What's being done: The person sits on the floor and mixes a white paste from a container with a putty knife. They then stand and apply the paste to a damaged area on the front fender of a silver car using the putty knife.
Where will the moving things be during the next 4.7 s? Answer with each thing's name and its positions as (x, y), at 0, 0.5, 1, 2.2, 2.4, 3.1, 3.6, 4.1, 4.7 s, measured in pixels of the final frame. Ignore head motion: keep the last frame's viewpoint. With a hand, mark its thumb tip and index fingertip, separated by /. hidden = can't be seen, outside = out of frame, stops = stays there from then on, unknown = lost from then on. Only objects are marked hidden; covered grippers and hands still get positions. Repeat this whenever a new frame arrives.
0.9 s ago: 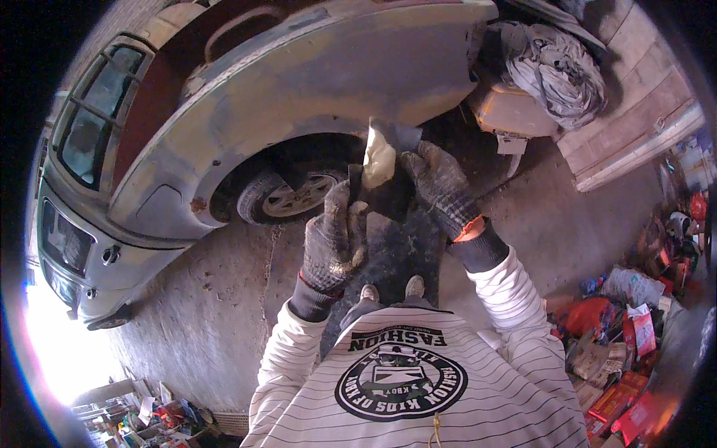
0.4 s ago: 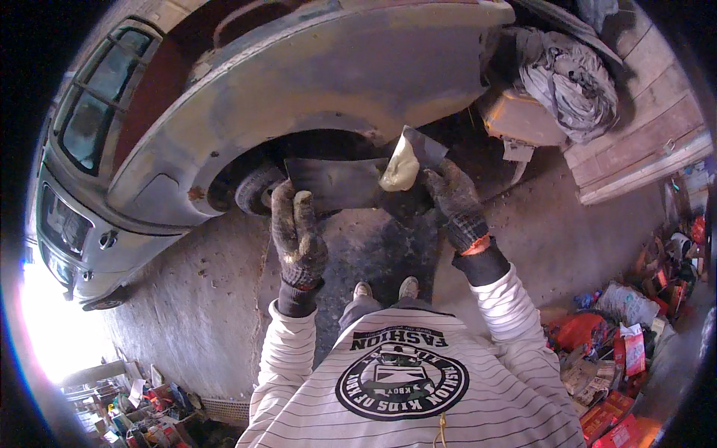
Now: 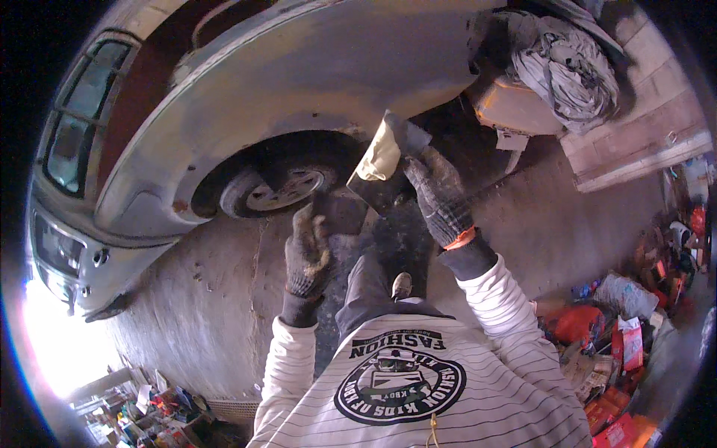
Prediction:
wide putty knife loaded with cream paste: (388, 161) (448, 159) (429, 143) (409, 114) (424, 119) (420, 108) (438, 124) (435, 104) (443, 141)
dark rectangular scraper blade: (339, 213) (343, 226) (354, 211) (356, 193) (356, 193) (355, 193) (356, 193) (353, 194) (327, 194)
left hand: (321, 230)/(315, 210) (334, 224)/(332, 219) (352, 217)/(343, 212) (351, 195)/(344, 191) (349, 198)/(343, 193) (350, 193)/(345, 189) (350, 195)/(346, 190) (348, 200)/(344, 196) (319, 201)/(319, 198)
right hand: (410, 164)/(406, 148) (460, 160)/(457, 152) (437, 146)/(435, 142) (411, 108)/(413, 104) (429, 120)/(433, 113) (423, 100)/(423, 101) (446, 120)/(446, 115) (447, 99)/(446, 95) (451, 142)/(456, 128)

